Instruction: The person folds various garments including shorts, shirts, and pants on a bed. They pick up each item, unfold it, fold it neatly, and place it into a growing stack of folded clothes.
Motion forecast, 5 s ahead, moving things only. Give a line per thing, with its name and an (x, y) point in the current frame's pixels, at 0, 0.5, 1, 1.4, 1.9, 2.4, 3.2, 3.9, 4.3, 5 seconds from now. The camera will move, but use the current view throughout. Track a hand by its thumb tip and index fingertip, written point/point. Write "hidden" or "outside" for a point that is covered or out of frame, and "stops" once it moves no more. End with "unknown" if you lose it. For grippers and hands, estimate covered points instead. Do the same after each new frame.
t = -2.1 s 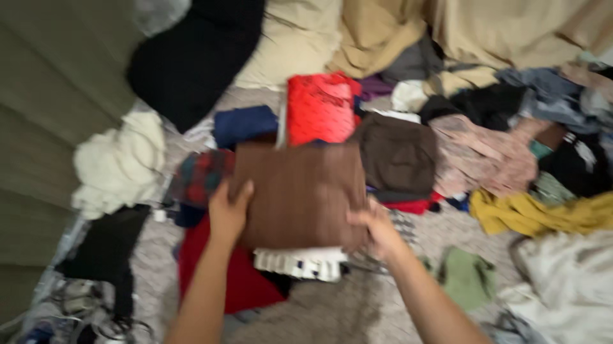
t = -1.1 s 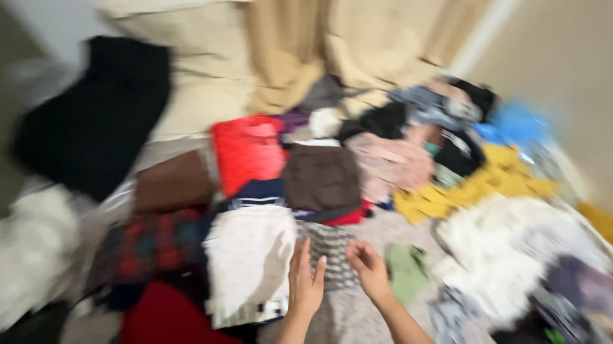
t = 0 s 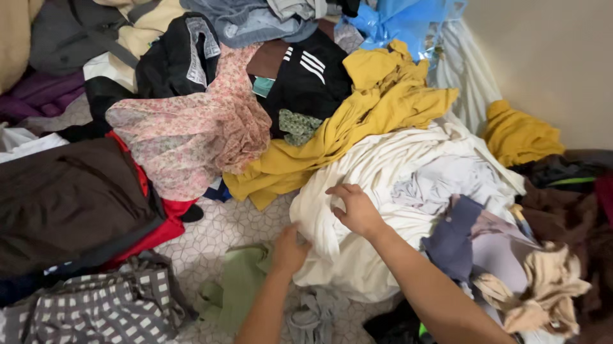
folded brown skirt: (268, 59) (268, 59) (268, 59) (268, 59) (268, 59) (284, 42) (336, 175) outside outside outside
mustard yellow dress: (350, 119) (367, 118) (362, 123) stops
black shorts with white stripes: (311, 81) (311, 81) (311, 81) (311, 81) (306, 74) (319, 64) (389, 257) (367, 232) stops
left hand: (311, 243)/(298, 222) (305, 239)/(257, 213) (302, 245)/(262, 214) (304, 246)/(267, 216) (304, 241)/(269, 217) (306, 248)/(276, 221) (290, 243)/(258, 201) outside outside outside
right hand: (336, 212)/(330, 193) (341, 158)/(332, 144) (337, 149)/(330, 144) (288, 66)/(286, 51) (295, 65)/(296, 68) (279, 54)/(281, 47) (405, 111)/(384, 118) (261, 333)/(253, 298) outside outside

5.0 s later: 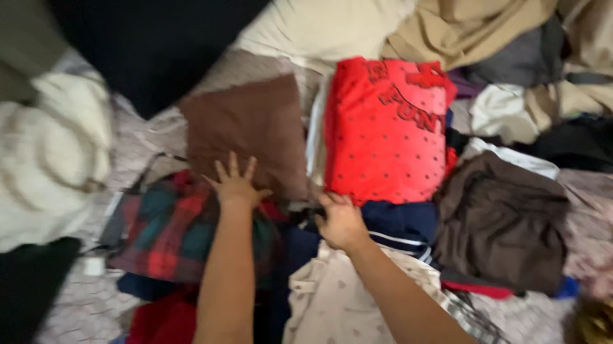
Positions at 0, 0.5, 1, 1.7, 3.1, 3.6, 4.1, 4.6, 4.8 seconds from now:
folded brown skirt: (247, 134) (272, 132) stops
mustard yellow dress: (594, 325) (594, 325) (594, 325) outside outside outside outside outside outside
left hand: (272, 191)/(253, 155) (279, 206)/(261, 173) outside outside outside outside unknown
right hand: (316, 216)/(315, 187) outside outside outside outside outside unknown

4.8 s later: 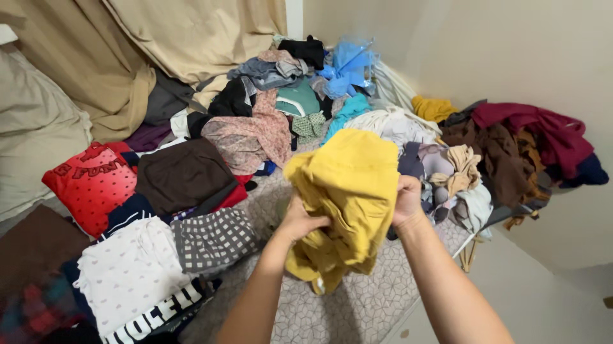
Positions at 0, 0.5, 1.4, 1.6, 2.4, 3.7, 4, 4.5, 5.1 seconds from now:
mustard yellow dress: (345, 201) (325, 214) (322, 134) (322, 132) (321, 124) (325, 74) (315, 198) (304, 234) (297, 237)
left hand: (327, 207)/(305, 176) (353, 182)/(354, 154) (284, 42)/(278, 47) (323, 19)/(331, 27) (290, 48)/(304, 44) (303, 74)/(306, 64) (311, 264)/(306, 246) (324, 324)/(321, 307) (316, 317)/(319, 319)
right hand: (393, 184)/(361, 163) (359, 172)/(345, 141) (372, 20)/(390, 37) (337, 15)/(330, 35) (357, 92)/(346, 74) outside (359, 235)/(357, 226) (345, 274)/(339, 270) (331, 302)/(319, 258)

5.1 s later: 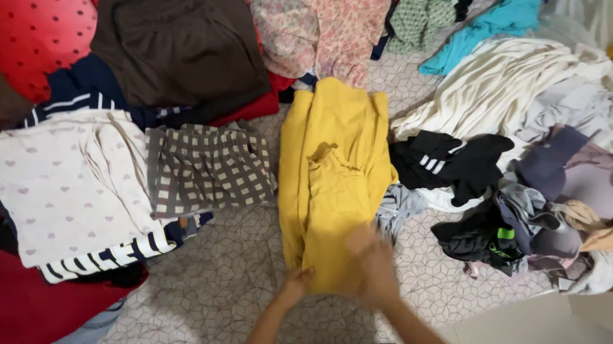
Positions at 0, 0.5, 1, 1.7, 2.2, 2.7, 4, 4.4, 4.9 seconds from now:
mustard yellow dress: (333, 191) (334, 233) (344, 178) (337, 167) (338, 166) (303, 260) outside outside outside
left hand: (313, 269)/(316, 267) (285, 267)/(284, 272) (309, 198)/(310, 198) (342, 184)/(322, 159) (298, 216)/(323, 206) (249, 256)/(282, 240) (15, 279)/outside (9, 285)/outside (79, 228)/outside
right hand: (342, 290)/(352, 242) (347, 337)/(332, 304) (362, 137)/(356, 116) (333, 186)/(337, 150) (354, 197)/(337, 172) (343, 272)/(341, 208) (1, 294)/outside outside (121, 150)/(146, 108)

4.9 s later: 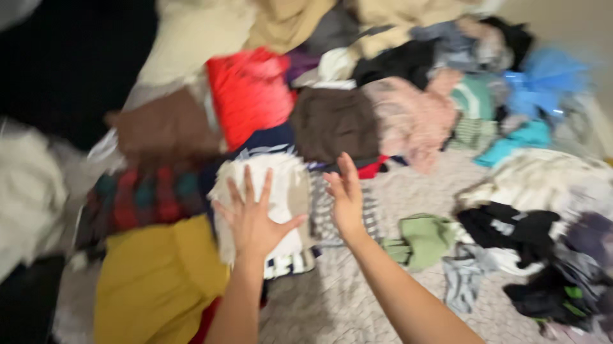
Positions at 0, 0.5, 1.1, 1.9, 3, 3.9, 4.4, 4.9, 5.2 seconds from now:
black shorts with white stripes: (508, 229) (508, 229) (498, 244) (505, 246) (533, 310) (495, 282) outside (455, 302) (436, 318)
left hand: (306, 218)/(269, 168) (493, 240)/(478, 204) (509, 237)/(493, 209) (502, 235)/(502, 233) outside/(601, 273) (501, 254)/(476, 230) (454, 292)/(460, 281) (423, 338)/(444, 334) outside
right hand: (335, 175)/(346, 154) (551, 242)/(558, 232) (549, 258)/(562, 242) (546, 278)/(551, 242) (594, 305)/(608, 269) (582, 298)/(559, 288) outside/(577, 338) outside outside

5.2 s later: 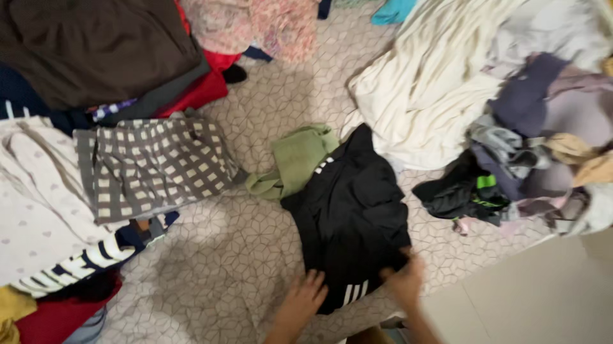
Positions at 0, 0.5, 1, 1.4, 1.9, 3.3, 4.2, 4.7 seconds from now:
black shorts with white stripes: (350, 222) (366, 237) (346, 198) (356, 200) (283, 236) (268, 243) (141, 165) (139, 164)
left hand: (315, 301)/(324, 284) (322, 313)/(332, 294) (308, 216)/(285, 213) (330, 243)/(328, 223) (269, 268)/(240, 206) (251, 258)/(227, 245) (100, 200)/(80, 189) (197, 160)/(148, 127)
right hand: (385, 268)/(402, 249) (440, 284)/(455, 267) (371, 155)/(387, 128) (344, 231)/(311, 198) (295, 251)/(282, 220) (294, 244)/(309, 224) (177, 172)/(194, 147) (244, 180)/(245, 146)

